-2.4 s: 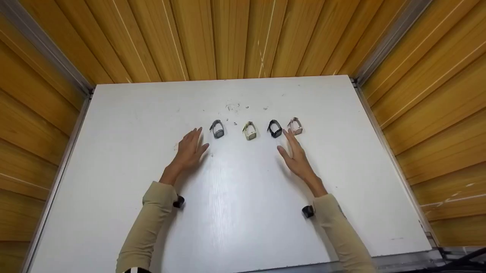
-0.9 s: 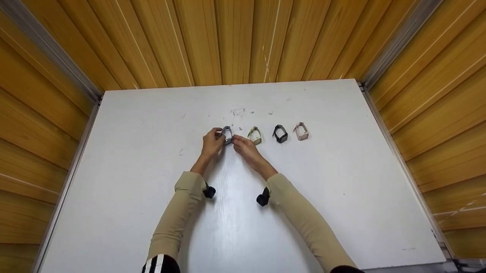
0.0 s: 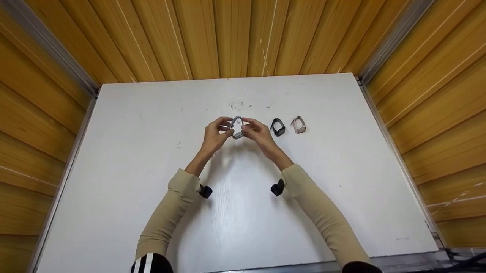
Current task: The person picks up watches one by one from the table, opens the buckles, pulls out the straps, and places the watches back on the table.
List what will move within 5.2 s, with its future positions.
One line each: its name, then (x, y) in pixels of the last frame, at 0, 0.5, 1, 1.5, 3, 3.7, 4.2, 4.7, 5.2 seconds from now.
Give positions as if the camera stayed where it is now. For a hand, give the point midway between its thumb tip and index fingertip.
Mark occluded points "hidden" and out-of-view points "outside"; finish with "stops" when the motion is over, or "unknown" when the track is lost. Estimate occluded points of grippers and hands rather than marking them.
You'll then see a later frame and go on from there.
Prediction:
blue-gray watch: (237, 129) (245, 129) (249, 131) (250, 133) (249, 137) (249, 141) stops
left hand: (237, 128) (250, 131) (253, 133) (254, 134) (251, 139) (251, 143) (252, 146) stops
right hand: (246, 126) (255, 128) (259, 130) (257, 132) (261, 136) (257, 141) (259, 143) (259, 143) (256, 145)

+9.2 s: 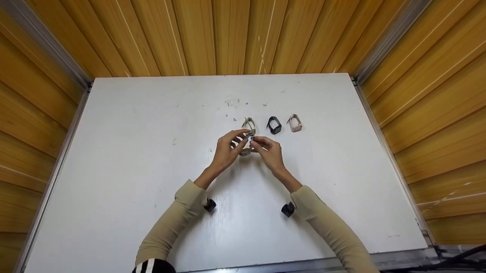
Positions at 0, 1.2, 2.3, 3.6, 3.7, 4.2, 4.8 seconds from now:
blue-gray watch: (247, 145) (245, 148) (241, 150) (226, 143) (224, 141) (217, 140) (216, 139)
left hand: (253, 138) (249, 139) (240, 132) (218, 130) (214, 129) (209, 128) (209, 129)
right hand: (256, 143) (253, 148) (251, 149) (239, 135) (234, 134) (228, 131) (228, 131)

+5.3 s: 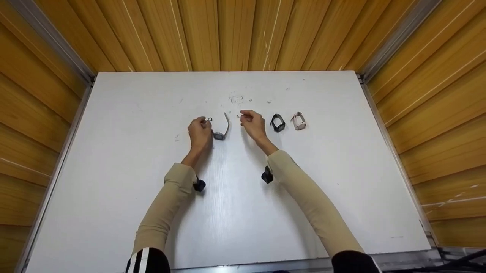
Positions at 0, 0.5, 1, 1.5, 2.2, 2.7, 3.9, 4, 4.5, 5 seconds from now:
cream-yellow watch: (253, 124) (253, 124) (253, 125) (253, 130) (252, 140) (253, 141) stops
left hand: (212, 122) (246, 126) (251, 128) (252, 134) (252, 145) (256, 142) stops
right hand: (245, 117) (264, 123) (263, 126) (263, 129) (263, 138) (263, 139) (263, 139) stops

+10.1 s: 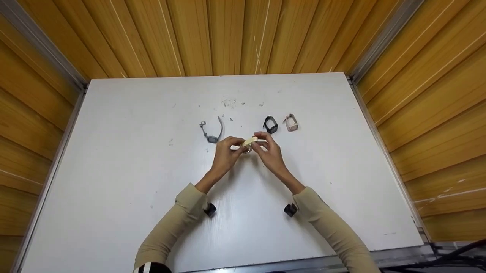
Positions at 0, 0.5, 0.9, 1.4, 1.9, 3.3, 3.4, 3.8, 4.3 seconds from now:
right hand: (257, 140) (255, 143) (257, 140) (263, 137) (266, 135) (257, 141) stops

